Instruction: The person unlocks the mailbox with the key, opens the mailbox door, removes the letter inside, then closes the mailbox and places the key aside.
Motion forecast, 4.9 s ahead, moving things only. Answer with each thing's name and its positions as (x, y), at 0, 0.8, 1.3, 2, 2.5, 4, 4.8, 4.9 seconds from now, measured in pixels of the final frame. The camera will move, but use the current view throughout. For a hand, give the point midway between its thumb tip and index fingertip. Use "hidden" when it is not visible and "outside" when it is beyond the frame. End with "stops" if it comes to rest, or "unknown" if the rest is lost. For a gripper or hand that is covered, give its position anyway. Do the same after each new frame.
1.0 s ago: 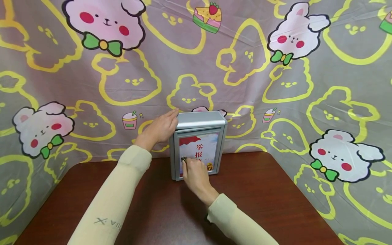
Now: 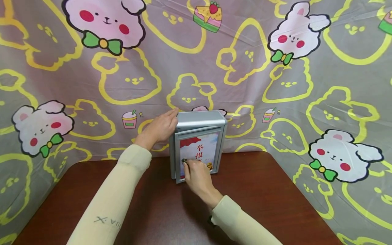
silver mailbox door with printed picture: (198, 154) (198, 155) (199, 155) (200, 156) (200, 157) (203, 158) stops
small mailbox key: (185, 162) (186, 163) (186, 164) (188, 165) (188, 166) (192, 170) stops
right hand: (185, 169) (187, 170) (187, 171) (189, 173) (190, 174) (192, 176) stops

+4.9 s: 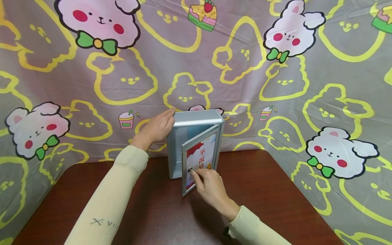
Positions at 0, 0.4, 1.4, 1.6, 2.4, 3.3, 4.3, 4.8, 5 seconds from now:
small mailbox key: (192, 170) (193, 170) (194, 172) (194, 172) (196, 173) (199, 173) (201, 175) stops
right hand: (191, 176) (193, 178) (195, 179) (195, 179) (196, 180) (200, 182) (203, 182) stops

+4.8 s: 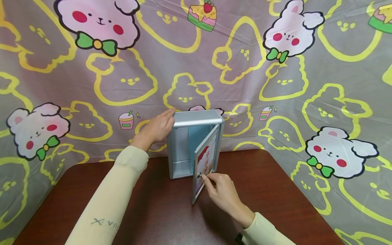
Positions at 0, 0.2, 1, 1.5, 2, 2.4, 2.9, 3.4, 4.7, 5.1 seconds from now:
silver mailbox door with printed picture: (206, 162) (206, 162) (207, 163) (209, 163) (209, 163) (210, 164) (212, 165) (214, 165) (217, 165) (218, 165)
small mailbox key: (202, 176) (203, 176) (205, 176) (207, 177) (208, 177) (210, 177) (213, 178) (215, 178) (222, 179) (224, 179)
right hand: (204, 183) (203, 183) (204, 181) (207, 181) (208, 181) (209, 182) (211, 182) (214, 181) (220, 181) (222, 181)

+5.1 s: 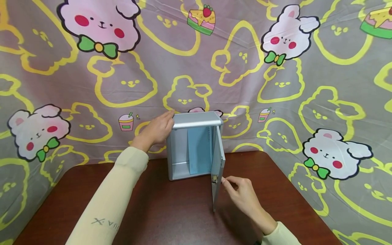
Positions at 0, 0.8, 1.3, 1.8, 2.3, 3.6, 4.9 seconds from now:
silver mailbox door with printed picture: (217, 166) (220, 166) (222, 166) (223, 167) (225, 167) (227, 166) (231, 165)
right hand: (221, 181) (225, 181) (228, 180) (231, 180) (232, 179) (237, 178) (240, 175)

